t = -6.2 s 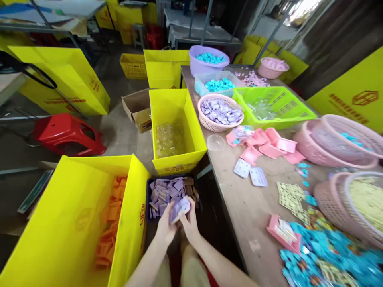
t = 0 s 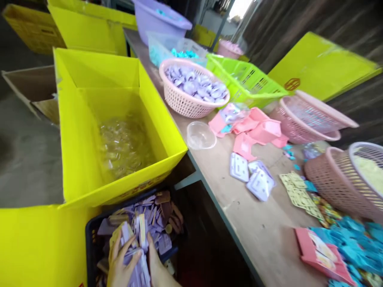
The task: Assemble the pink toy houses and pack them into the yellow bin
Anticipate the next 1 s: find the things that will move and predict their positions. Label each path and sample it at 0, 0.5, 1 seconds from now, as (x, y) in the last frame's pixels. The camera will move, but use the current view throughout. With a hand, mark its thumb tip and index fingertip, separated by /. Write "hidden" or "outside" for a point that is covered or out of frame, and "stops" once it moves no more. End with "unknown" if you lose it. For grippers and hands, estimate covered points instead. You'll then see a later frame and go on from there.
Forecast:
bunch of purple plastic plates: (135, 251) (232, 225) (275, 189)
left hand: (135, 249)/(135, 237) (257, 261)/(260, 226) (304, 192)/(299, 176)
right hand: (149, 234)/(135, 239) (239, 232)/(212, 212) (312, 181)/(280, 178)

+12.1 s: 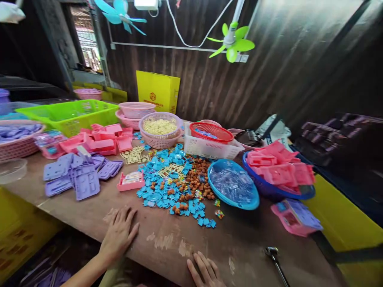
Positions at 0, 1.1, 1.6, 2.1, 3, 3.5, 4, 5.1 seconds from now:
right hand: (190, 284)/(187, 261) outside/(186, 263) outside/(194, 258) (286, 174)/(274, 167) (213, 223)/(207, 197) unknown

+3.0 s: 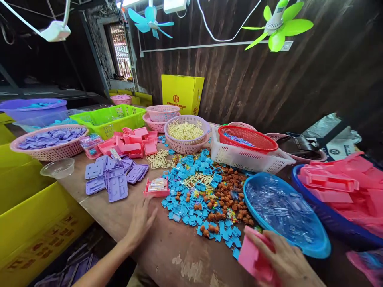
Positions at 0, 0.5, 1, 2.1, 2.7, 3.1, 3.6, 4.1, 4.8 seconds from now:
pink toy house shell: (257, 257) hidden hidden hidden hidden hidden hidden (234, 256) hidden
pink toy house shell: hidden hidden hidden (135, 149) (178, 171) (179, 175) stops
pink toy house shell: hidden hidden hidden (150, 144) (194, 164) (194, 170) (192, 167) (194, 168) (208, 168)
pink toy house shell: hidden hidden hidden hidden (107, 141) (107, 141) (115, 141) (168, 149) (189, 163)
left hand: (154, 208)/(155, 196) (144, 163)/(144, 156) (142, 148)/(147, 148) (142, 146)/(142, 148) (183, 173)/(185, 171) (136, 142)/(130, 136) (121, 146)/(116, 147) (164, 158)/(158, 161) (244, 183)/(254, 170)

